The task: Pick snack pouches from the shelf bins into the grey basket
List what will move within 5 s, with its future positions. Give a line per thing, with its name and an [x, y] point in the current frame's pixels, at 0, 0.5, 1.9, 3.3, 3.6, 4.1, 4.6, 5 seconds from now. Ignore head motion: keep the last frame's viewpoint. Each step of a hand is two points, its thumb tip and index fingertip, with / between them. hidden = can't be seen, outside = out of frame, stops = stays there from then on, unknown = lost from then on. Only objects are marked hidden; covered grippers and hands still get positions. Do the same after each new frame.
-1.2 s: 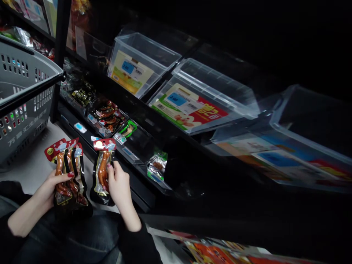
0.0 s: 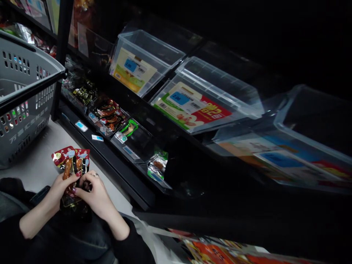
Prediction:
bunch of red and black snack pouches: [74, 178] [75, 170] [78, 179] [70, 176] [73, 176] [72, 170] [73, 170] [76, 171]
left hand: [79, 173]/[81, 173] [72, 162]/[82, 165] [82, 196]/[86, 180] [67, 170]/[77, 160] [69, 172]/[72, 163] [79, 172]/[77, 171] [77, 167]/[76, 167] [80, 169]/[79, 169]
right hand: [75, 189]/[80, 187] [87, 175]/[91, 178] [90, 185]/[99, 196] [124, 160]/[123, 166] [98, 172]/[94, 176] [78, 186]/[84, 183] [81, 183]/[85, 181] [82, 179]/[91, 177]

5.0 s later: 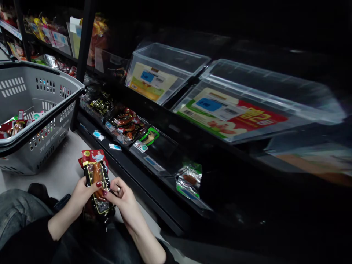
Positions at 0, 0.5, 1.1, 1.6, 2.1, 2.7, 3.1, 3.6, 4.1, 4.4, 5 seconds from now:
bunch of red and black snack pouches: [97, 182] [94, 181] [102, 193] [102, 187] [92, 189] [95, 188] [98, 186] [96, 184] [98, 187] [100, 191] [101, 196]
left hand: [101, 181]/[100, 180] [98, 177]/[99, 175] [105, 188]/[106, 185] [95, 174]/[101, 174] [94, 174]/[96, 173] [100, 182]/[98, 172] [102, 186]/[96, 174] [96, 178]/[91, 171] [104, 186]/[100, 176] [102, 184]/[103, 179] [104, 185]/[109, 185]
right hand: [104, 191]/[113, 189] [109, 197]/[105, 182] [109, 190]/[113, 187] [117, 186]/[117, 194] [130, 183]/[128, 186] [143, 174]/[143, 177] [120, 182]/[120, 189] [113, 183]/[113, 192] [106, 196]/[107, 185] [103, 194]/[108, 196] [111, 192]/[106, 193]

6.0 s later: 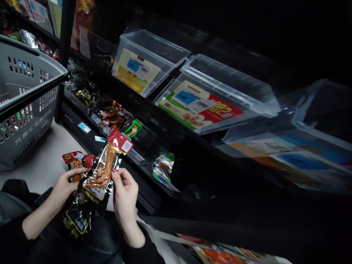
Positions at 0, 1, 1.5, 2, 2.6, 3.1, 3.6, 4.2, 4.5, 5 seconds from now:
bunch of red and black snack pouches: [77, 192] [84, 175] [77, 177] [78, 173] [81, 178] [84, 185] [76, 175] [76, 171] [81, 181] [79, 187]
left hand: [87, 182]/[87, 170] [83, 175]/[69, 153] [80, 170]/[71, 158] [71, 165]/[71, 155] [85, 183]/[87, 179] [88, 197]/[90, 183] [83, 176]/[84, 172] [84, 175]/[86, 180] [86, 176]/[87, 184] [84, 171]/[92, 186]
right hand: [114, 170]/[114, 180] [108, 170]/[106, 172] [85, 178]/[85, 166] [93, 172]/[89, 166] [91, 173]/[85, 168] [96, 172]/[86, 172] [86, 187]/[97, 191] [87, 195]/[81, 197] [102, 172]/[101, 176] [101, 169]/[104, 177]

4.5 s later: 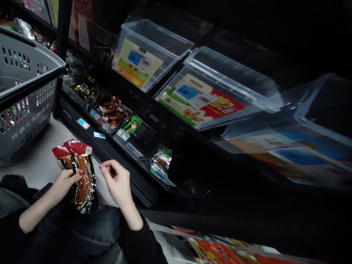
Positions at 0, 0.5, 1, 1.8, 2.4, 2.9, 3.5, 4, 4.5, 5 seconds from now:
bunch of red and black snack pouches: [80, 176] [78, 183] [78, 183] [78, 171] [80, 184] [74, 189] [77, 185] stops
red and black snack pouch: hidden hidden hidden hidden hidden [82, 190] [94, 200] [96, 199] stops
left hand: [85, 171]/[86, 179] [83, 167]/[91, 181] [85, 173]/[90, 181] [82, 169]/[70, 150] [82, 180]/[84, 170] [79, 178]/[89, 181] [90, 179]/[92, 174] [93, 190]/[94, 174] [93, 182]/[94, 170] [91, 177]/[93, 175]
right hand: [101, 167]/[100, 171] [100, 165]/[103, 172] [118, 164]/[114, 167] [98, 168]/[98, 167] [93, 173]/[89, 166] [100, 182]/[104, 150] [109, 169]/[113, 171] [102, 164]/[104, 163] [108, 161]/[111, 162] [108, 161]/[111, 162]

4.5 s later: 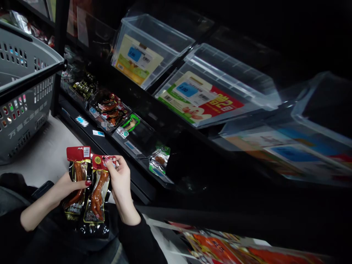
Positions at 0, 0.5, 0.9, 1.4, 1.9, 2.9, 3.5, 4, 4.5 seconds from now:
bunch of red and black snack pouches: [77, 183] [78, 184] [82, 184] [77, 180] [76, 184] [78, 193] [82, 215] [72, 218] [79, 213]
red and black snack pouch: [98, 194] [98, 195] [88, 191] [85, 186] [108, 174] hidden hidden hidden hidden
red and black snack pouch: hidden hidden hidden hidden hidden hidden hidden [100, 176] [141, 164]
left hand: [92, 180]/[93, 168] [91, 175]/[92, 172] [90, 173]/[94, 174] [85, 168]/[86, 164] [84, 175]/[84, 168] [88, 182]/[90, 177] [87, 207]/[97, 201] [84, 203]/[94, 193] [87, 209]/[94, 197]
right hand: [107, 159]/[110, 160] [107, 158]/[110, 160] [104, 160]/[105, 160] [87, 173]/[96, 158] [112, 158]/[116, 152] [110, 158]/[107, 153] [100, 177]/[100, 179] [125, 152]/[123, 154] [172, 162]/[169, 164]

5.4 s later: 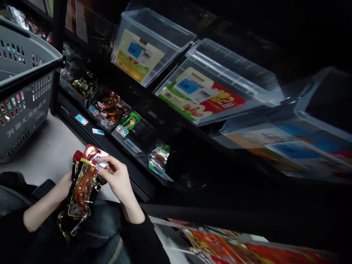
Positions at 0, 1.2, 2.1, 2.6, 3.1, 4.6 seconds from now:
bunch of red and black snack pouches: [78, 192] [79, 184] [83, 186] [86, 190] [85, 189] [79, 182]
red and black snack pouch: [84, 187] [81, 188] [82, 194] [77, 192] [80, 189] [103, 183]
left hand: [90, 179]/[92, 176] [82, 172]/[80, 167] [88, 173]/[89, 176] [89, 179]/[90, 177] [88, 180]/[90, 174] [83, 185]/[88, 169]
right hand: [95, 169]/[98, 164] [98, 163]/[98, 159] [107, 176]/[106, 178] [102, 167]/[107, 160] [103, 165]/[109, 154] [112, 160]/[118, 157]

